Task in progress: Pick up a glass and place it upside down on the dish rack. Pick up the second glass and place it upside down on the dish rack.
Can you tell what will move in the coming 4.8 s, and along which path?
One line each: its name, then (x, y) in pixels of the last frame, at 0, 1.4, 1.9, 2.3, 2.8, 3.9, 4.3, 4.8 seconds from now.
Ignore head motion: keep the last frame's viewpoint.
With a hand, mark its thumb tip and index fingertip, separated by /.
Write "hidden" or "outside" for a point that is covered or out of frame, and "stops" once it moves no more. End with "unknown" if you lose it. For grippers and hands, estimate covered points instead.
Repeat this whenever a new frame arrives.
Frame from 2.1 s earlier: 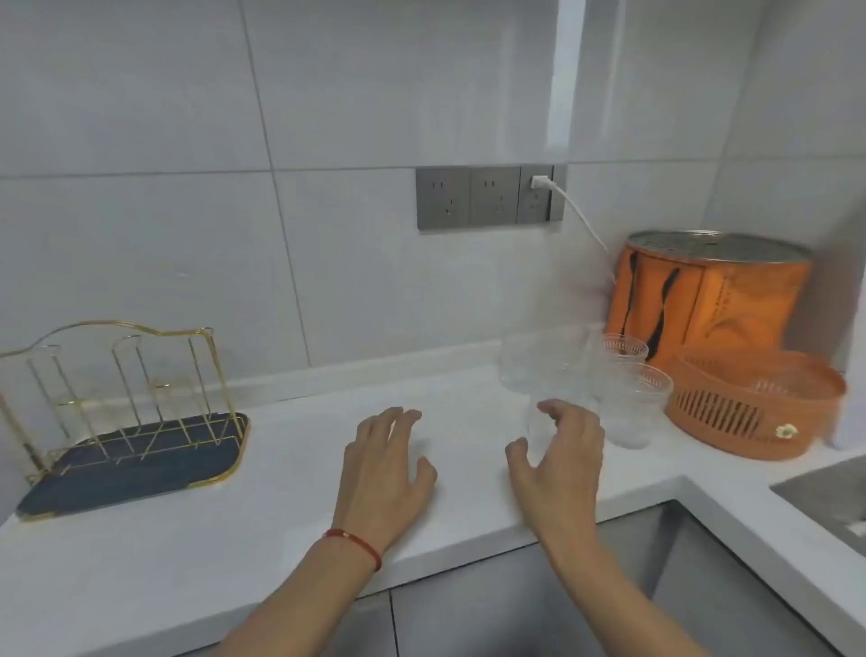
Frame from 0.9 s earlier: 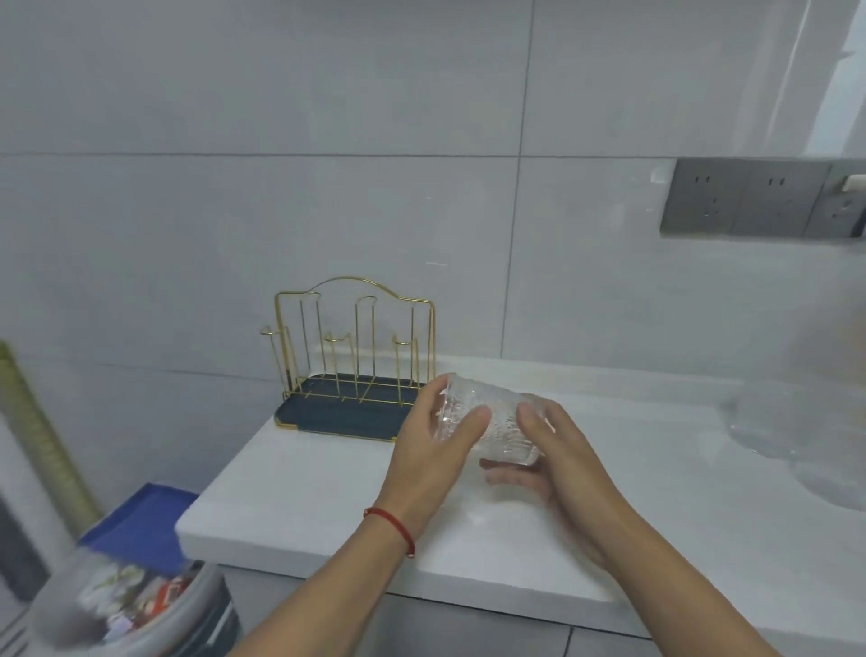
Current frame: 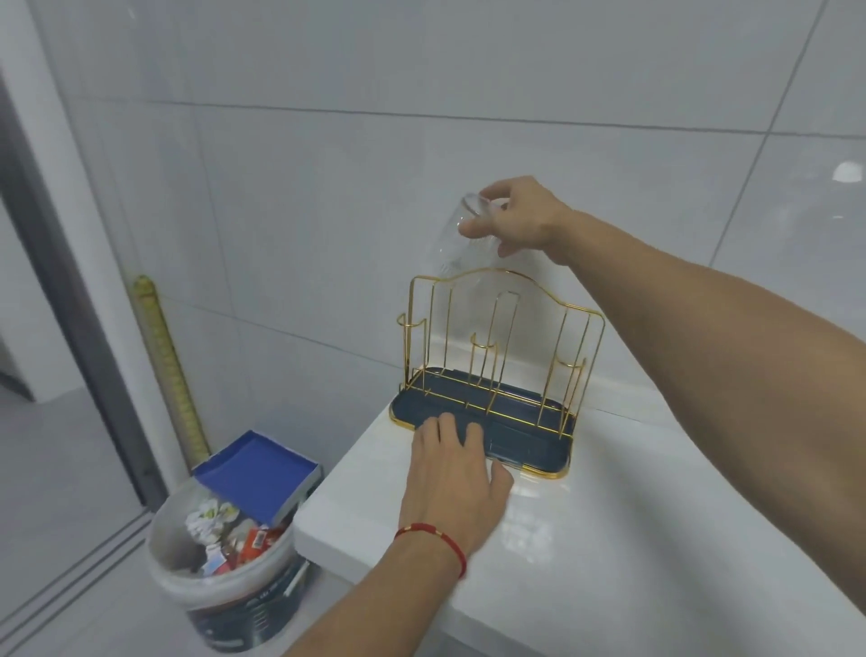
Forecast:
clear ribbed glass: (463, 237) (445, 312) stops
clear ribbed glass: outside outside outside outside outside (536, 245) (509, 302) (510, 329)
left hand: (495, 455)/(472, 434) (620, 505)/(611, 479) outside outside outside (527, 471)/(517, 456) stops
right hand: (457, 228)/(482, 197) (863, 581)/(821, 534) outside outside outside (529, 226)/(558, 201) (505, 292)/(500, 263) (518, 276)/(515, 273)

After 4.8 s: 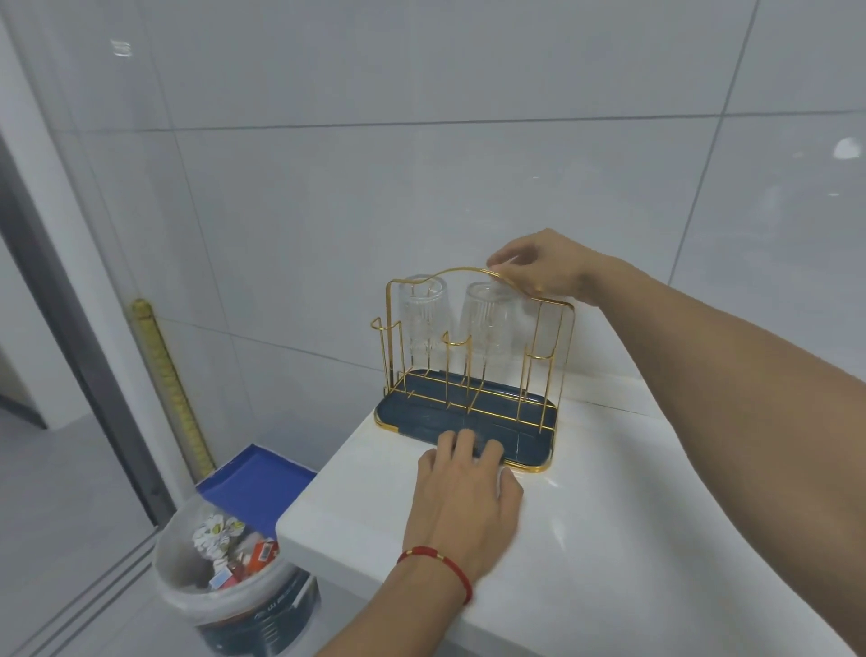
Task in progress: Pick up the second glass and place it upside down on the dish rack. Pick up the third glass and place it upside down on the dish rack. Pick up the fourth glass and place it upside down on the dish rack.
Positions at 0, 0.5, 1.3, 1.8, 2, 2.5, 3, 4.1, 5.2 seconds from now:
clear ribbed glass: hidden hidden outside outside outside (769, 516) (694, 309) (548, 320) (552, 333)
left hand: (503, 467)/(497, 454) (524, 503)/(521, 467) outside outside outside (810, 530)/(733, 447) (550, 485)/(530, 453) (551, 484)/(529, 469) outside
right hand: (488, 274)/(487, 270) (846, 520)/(810, 492) outside outside outside (858, 521)/(806, 478) (701, 297)/(730, 251) (542, 320)/(561, 279) outside

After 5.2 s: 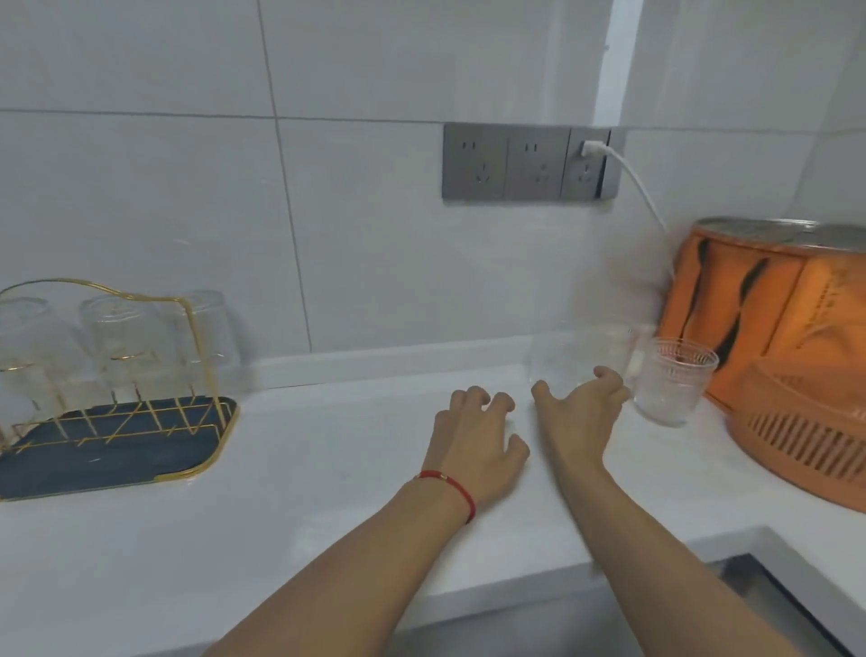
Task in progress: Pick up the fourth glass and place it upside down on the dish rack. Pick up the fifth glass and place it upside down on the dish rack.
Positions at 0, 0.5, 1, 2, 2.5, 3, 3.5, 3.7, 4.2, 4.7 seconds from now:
clear ribbed glass: (558, 366) (531, 358) (404, 396) outside outside outside stops
clear ribbed glass: (673, 381) (673, 381) (673, 381) (673, 381) (673, 381) (673, 381) (673, 381) (673, 381) (675, 371) (615, 361)
left hand: (513, 434)/(508, 408) (517, 413)/(490, 373) (412, 400)/(367, 364) (125, 512)/(130, 471) (122, 518)/(134, 483) (106, 537)/(130, 489) (349, 473)/(360, 427) (481, 451)/(485, 411) (502, 459)/(510, 432) (514, 455)/(506, 405)
right hand: (541, 384)/(594, 376) (505, 369)/(548, 351) (427, 428)/(432, 355) outside outside outside (407, 409)/(395, 383) (566, 395)/(604, 360) (624, 375)/(721, 378) (568, 374)/(637, 348)

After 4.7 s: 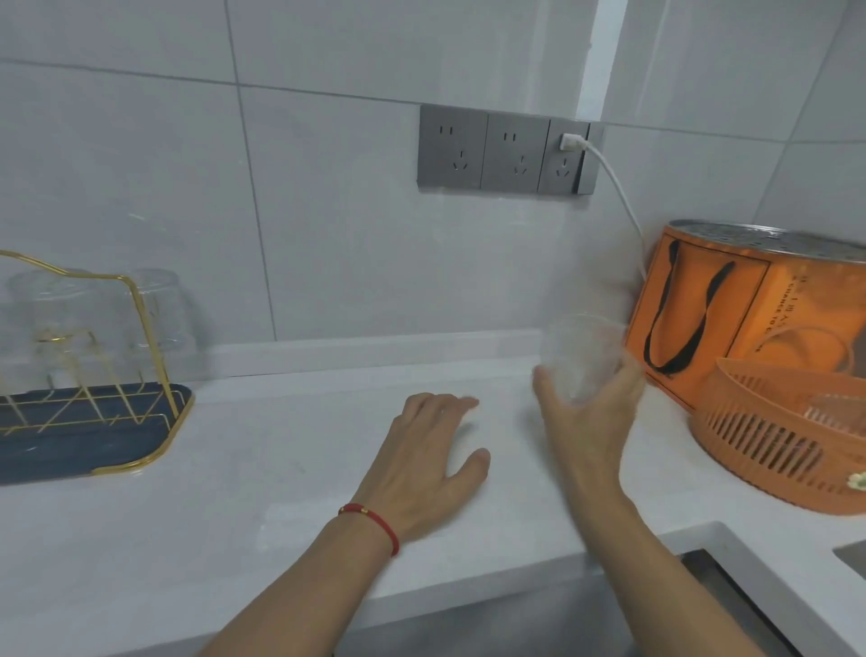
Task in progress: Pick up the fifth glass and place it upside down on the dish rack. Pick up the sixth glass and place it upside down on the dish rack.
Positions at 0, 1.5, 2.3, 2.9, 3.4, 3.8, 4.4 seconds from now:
clear ribbed glass: (585, 358) outside outside stops
clear ribbed glass: (574, 352) (574, 352) (574, 352) (574, 352) (563, 336) (341, 395) (196, 305)
left hand: (480, 450)/(475, 399) (94, 505)/(90, 458) (97, 502)/(103, 463) (389, 430)/(383, 368) (390, 428)/(385, 374) (375, 393)/(317, 335) (184, 474)/(175, 440)
right hand: (538, 369)/(606, 345) outside (164, 390)/(145, 365) (546, 369)/(619, 364) (534, 357)/(590, 355) (360, 431)/(362, 354) (211, 299)/(235, 240)

